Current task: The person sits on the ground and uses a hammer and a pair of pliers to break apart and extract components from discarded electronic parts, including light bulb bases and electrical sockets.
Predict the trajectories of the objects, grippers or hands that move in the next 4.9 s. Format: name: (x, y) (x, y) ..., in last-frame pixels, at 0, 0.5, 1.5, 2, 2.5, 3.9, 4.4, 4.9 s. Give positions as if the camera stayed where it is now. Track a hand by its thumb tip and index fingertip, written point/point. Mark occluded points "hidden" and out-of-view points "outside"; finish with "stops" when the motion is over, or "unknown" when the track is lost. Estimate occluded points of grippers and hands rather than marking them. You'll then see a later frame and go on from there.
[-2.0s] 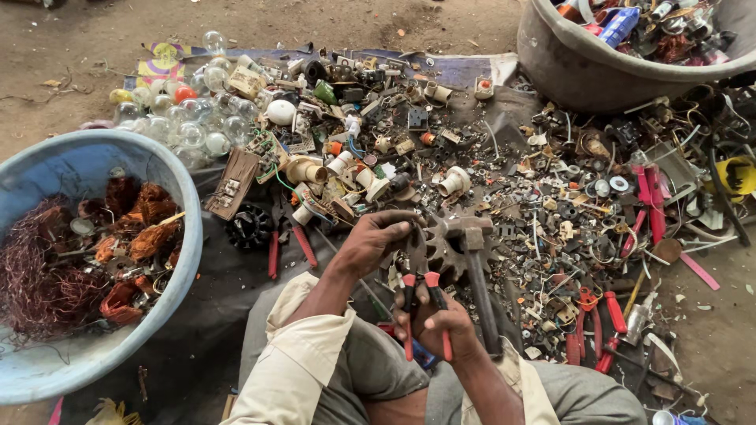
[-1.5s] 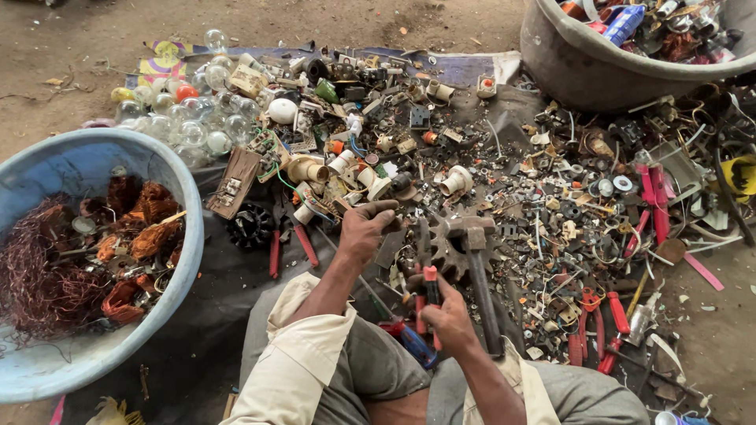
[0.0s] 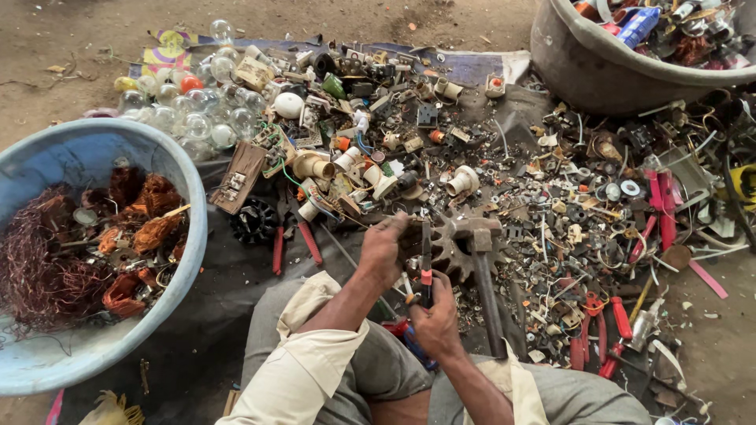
red and black handled pliers: (425, 274) (425, 274) (437, 263) (431, 272) (427, 273) (421, 283) stops
small metal electrical part: (412, 220) (422, 216) (414, 214) (412, 222) (413, 225) (403, 230) stops
left hand: (400, 213)/(414, 219) (415, 228)/(417, 214) (402, 216)/(406, 208) (407, 221)/(410, 217) (412, 221)/(410, 223) (406, 222)/(407, 227) stops
right hand: (415, 302)/(418, 284) (427, 317)/(420, 292) (436, 296)/(438, 264) (434, 297)/(435, 276) (428, 298)/(430, 282) (427, 312)/(416, 289) (416, 319)/(406, 304) (416, 320)/(411, 306)

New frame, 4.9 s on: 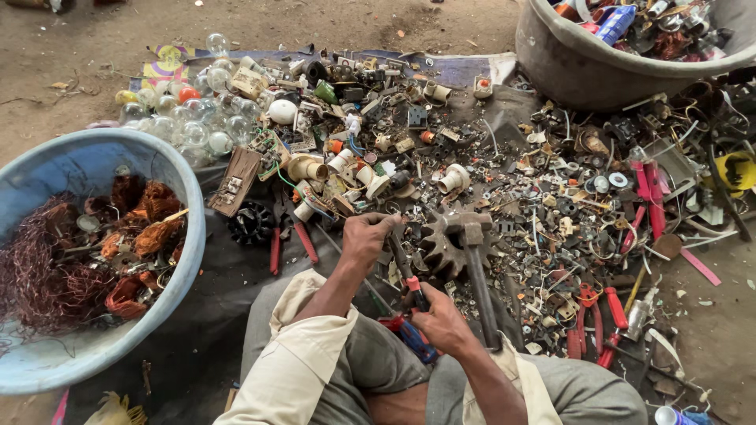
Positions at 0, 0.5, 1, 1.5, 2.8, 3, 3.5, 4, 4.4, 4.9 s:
red and black handled pliers: (411, 281) (417, 296) (428, 334) (423, 346) (449, 374) (447, 353) (454, 285) (418, 291) (422, 306) (421, 303)
small metal electrical part: (393, 226) (397, 232) (400, 266) (398, 272) (430, 281) (423, 270) (407, 248) (392, 245) stops
left hand: (397, 217)/(398, 221) (399, 226)/(399, 232) (400, 257)/(407, 266) (394, 261)/(404, 265) (426, 276)/(436, 281) (412, 261)/(425, 268) (390, 238)/(402, 239) (379, 231)/(381, 240) (374, 229)/(371, 237) (384, 230)/(380, 239)
right hand: (413, 316)/(407, 302) (417, 325)/(414, 309) (432, 365)/(426, 351) (427, 391)/(416, 367) (458, 424)/(438, 397) (457, 409)/(437, 376) (459, 327)/(447, 301) (429, 324)/(421, 303) (438, 345)/(415, 313) (433, 342)/(414, 314)

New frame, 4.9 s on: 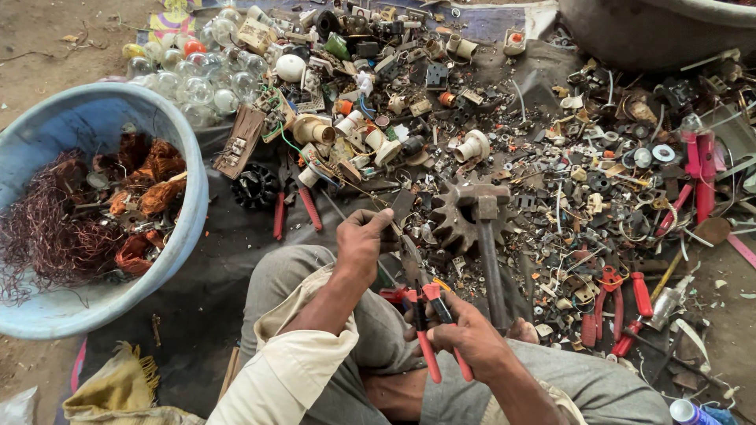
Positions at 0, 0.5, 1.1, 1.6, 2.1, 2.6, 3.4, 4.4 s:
red and black handled pliers: (423, 293) (419, 289) (420, 303) (425, 302) (408, 301) (408, 304) (427, 313) (418, 323)
small metal electrical part: (395, 227) (393, 231) (382, 220) (373, 212) (379, 218) (380, 213) hidden hidden
left hand: (389, 210)/(385, 219) (388, 218)/(389, 219) (331, 194)/(333, 193) (364, 205)/(377, 207) (373, 207)/(381, 210) (371, 202)/(372, 203) (534, 163)/(532, 160) (545, 162)/(544, 161)
right hand: (432, 337)/(415, 303) (429, 329)/(427, 306) (424, 338)/(421, 322) (427, 341)/(418, 315) (418, 342)/(408, 325) (423, 349)/(409, 320) (424, 328)/(413, 297) (409, 321)/(403, 299)

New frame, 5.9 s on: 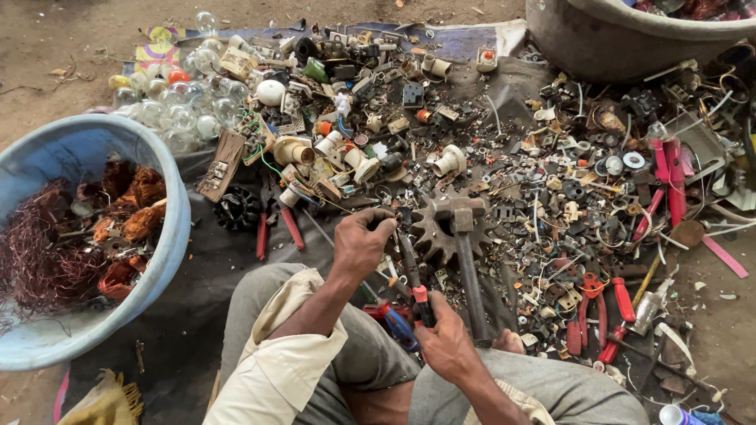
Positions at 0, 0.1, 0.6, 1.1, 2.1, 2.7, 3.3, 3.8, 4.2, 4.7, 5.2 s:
red and black handled pliers: (418, 289) (419, 290) (419, 291) (420, 298) (438, 293) (431, 297) (440, 302) (442, 311) (443, 307) (439, 303) (437, 300)
small metal scrap piece: (398, 224) (399, 225) (401, 229) (405, 231) (414, 216) (420, 231) (429, 237) (430, 251) (434, 241) (431, 238) (428, 234)
left hand: (392, 220)/(392, 216) (394, 221)/(393, 217) (393, 220)/(399, 231) (396, 223)/(406, 235) (397, 217)/(409, 212) (412, 232)/(419, 223) (418, 246)/(428, 234) (424, 251)/(433, 244) (421, 243)/(438, 236) (415, 230)/(435, 231) (418, 228)/(431, 231)
right hand: (419, 323)/(417, 304) (422, 325)/(421, 310) (421, 325)/(414, 301) (425, 346)/(412, 308) (437, 338)/(429, 295) (433, 342)/(425, 300) (449, 350)/(438, 319) (455, 367)/(444, 330) (441, 347)/(433, 320) (441, 342)/(430, 316) (444, 355)/(440, 321)

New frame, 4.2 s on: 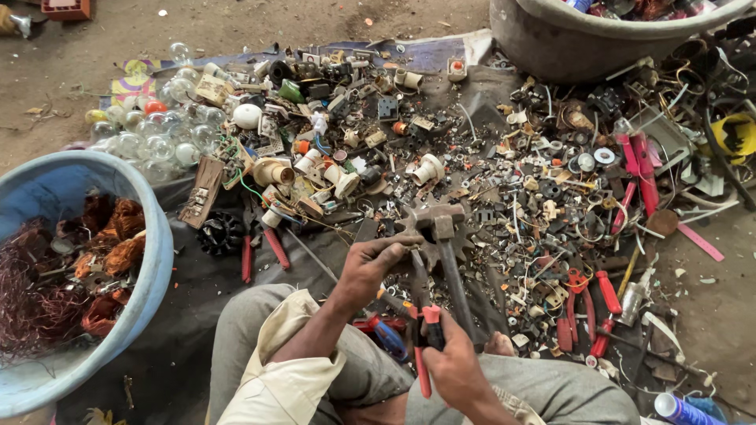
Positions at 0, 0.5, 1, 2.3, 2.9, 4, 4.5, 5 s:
small metal scrap piece: (412, 247) (409, 244) (405, 240) (409, 243) (404, 242) (406, 244) (400, 228) (409, 239)
left hand: (400, 250)/(416, 242) (392, 238)/(413, 237) (395, 235)/(408, 237) (397, 240)/(409, 239) (393, 235)/(412, 240) (394, 238)/(408, 260) (393, 227)/(398, 250) (408, 234)/(395, 257)
right hand: (427, 352)/(417, 325) (427, 347)/(415, 322) (430, 360)/(424, 326) (444, 352)/(430, 322) (419, 350)/(404, 326) (436, 374)/(409, 331) (436, 353)/(417, 310) (435, 338)/(431, 321)

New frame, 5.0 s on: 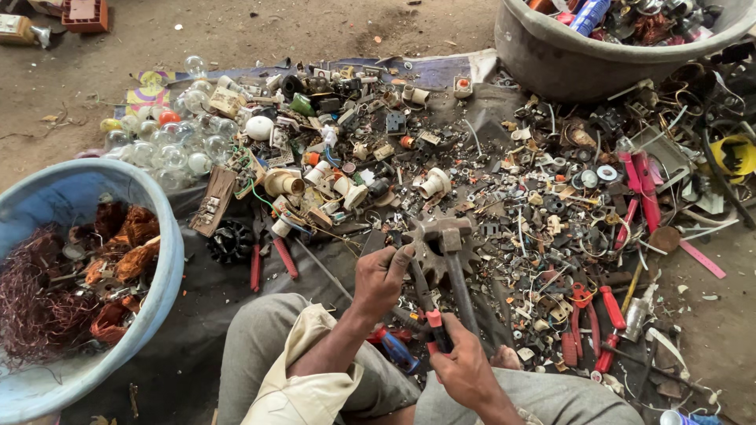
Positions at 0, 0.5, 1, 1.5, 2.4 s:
left hand: (410, 249)/(397, 271) (417, 262)/(401, 270) (420, 255)/(422, 262) (416, 252)/(419, 266) (413, 254)/(414, 242)
right hand: (436, 352)/(432, 335) (444, 347)/(441, 329) (445, 339)/(444, 318) (441, 346)/(440, 331) (440, 345)/(443, 322)

